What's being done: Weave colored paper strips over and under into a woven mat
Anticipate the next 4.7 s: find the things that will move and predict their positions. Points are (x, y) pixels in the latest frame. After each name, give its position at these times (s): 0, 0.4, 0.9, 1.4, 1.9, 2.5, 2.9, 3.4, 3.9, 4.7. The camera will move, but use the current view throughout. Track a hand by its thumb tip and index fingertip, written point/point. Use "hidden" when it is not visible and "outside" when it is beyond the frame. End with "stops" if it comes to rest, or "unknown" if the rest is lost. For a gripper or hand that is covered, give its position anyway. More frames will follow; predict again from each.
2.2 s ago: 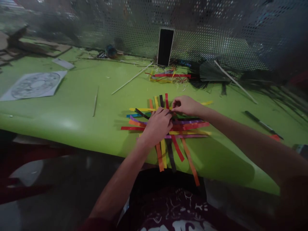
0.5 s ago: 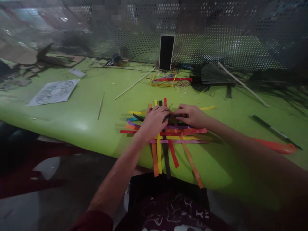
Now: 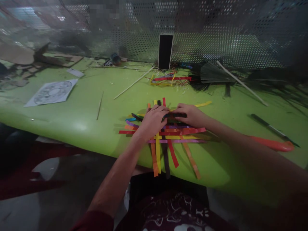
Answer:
orange paper strip: (183, 139) (181, 137) (181, 140) (177, 140) (176, 139) (174, 139) stops
left hand: (166, 117)/(170, 114) (167, 118)/(170, 114) (170, 124)/(172, 115) (169, 124)/(171, 113) (170, 131)/(171, 120) (170, 131)/(171, 119) (170, 130)/(170, 119) (170, 130)/(170, 118) (171, 131)/(172, 120) (175, 133)/(172, 122)
right hand: (173, 118)/(170, 116) (199, 132)/(192, 130) (189, 159)/(184, 150) (182, 157)/(180, 149) (181, 156)/(179, 147) (179, 155)/(177, 146) (178, 157)/(172, 147) stops

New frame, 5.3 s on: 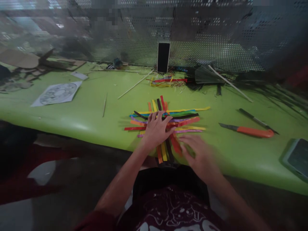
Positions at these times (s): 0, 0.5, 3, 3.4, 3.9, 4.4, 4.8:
left hand: (174, 126)/(171, 117) (175, 126)/(172, 116) (146, 149)/(153, 144) stops
right hand: (181, 142)/(175, 137) (156, 107)/(157, 106) (237, 189)/(227, 186) (187, 84)/(185, 84) (174, 75)/(176, 73) (172, 67)/(176, 64) (195, 50)/(197, 50)

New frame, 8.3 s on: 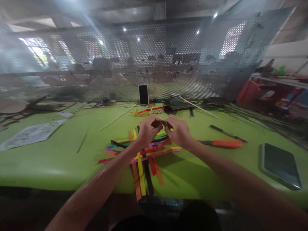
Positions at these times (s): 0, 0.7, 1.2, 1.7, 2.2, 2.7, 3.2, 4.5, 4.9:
left hand: (165, 122)/(161, 124) (162, 124)/(163, 126) (160, 125)/(158, 129) (161, 125)/(159, 128) (161, 126)/(159, 129) (159, 126)/(158, 130) (160, 126)/(158, 129) (159, 125)/(160, 127) (158, 122)/(159, 124)

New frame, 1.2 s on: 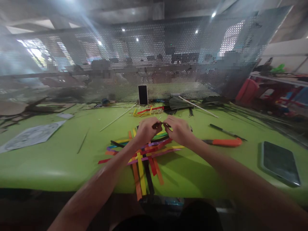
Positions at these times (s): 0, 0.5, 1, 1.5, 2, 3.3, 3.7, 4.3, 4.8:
dark gray paper strip: (163, 123) (164, 123) (164, 124) (163, 123) (162, 125) (163, 124) (163, 122) (160, 111) (168, 116)
left hand: (160, 125)/(158, 129) (160, 125)/(158, 128) (160, 126)/(159, 129) (159, 126)/(158, 129) (160, 125)/(158, 129) (159, 125)/(160, 127) (157, 121)/(158, 123) (140, 114)/(147, 102) (165, 124)/(171, 120)
right hand: (165, 125)/(164, 127) (166, 125)/(164, 127) (167, 124)/(165, 127) (167, 125)/(165, 128) (166, 127)/(163, 130) (166, 125)/(163, 128) (166, 124)/(164, 127) (172, 117)/(173, 120) (167, 119)/(168, 124)

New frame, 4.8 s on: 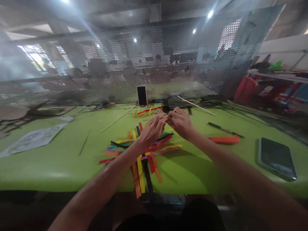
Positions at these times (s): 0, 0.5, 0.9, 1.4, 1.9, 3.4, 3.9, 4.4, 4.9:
dark gray paper strip: (167, 116) (160, 118) (161, 119) (163, 119) (161, 120) (161, 123) stops
left hand: (164, 124)/(169, 119) (156, 119)/(160, 118) (157, 120)/(158, 121) (161, 121)/(160, 125) (159, 121)/(159, 122) (158, 125)/(159, 128) (160, 125)/(161, 128) (159, 123)/(160, 126) (161, 122)/(161, 124)
right hand: (165, 119)/(166, 123) (166, 120)/(162, 122) (167, 121)/(163, 122) (166, 121)/(164, 122) (165, 121)/(161, 122) (165, 124)/(164, 128) stops

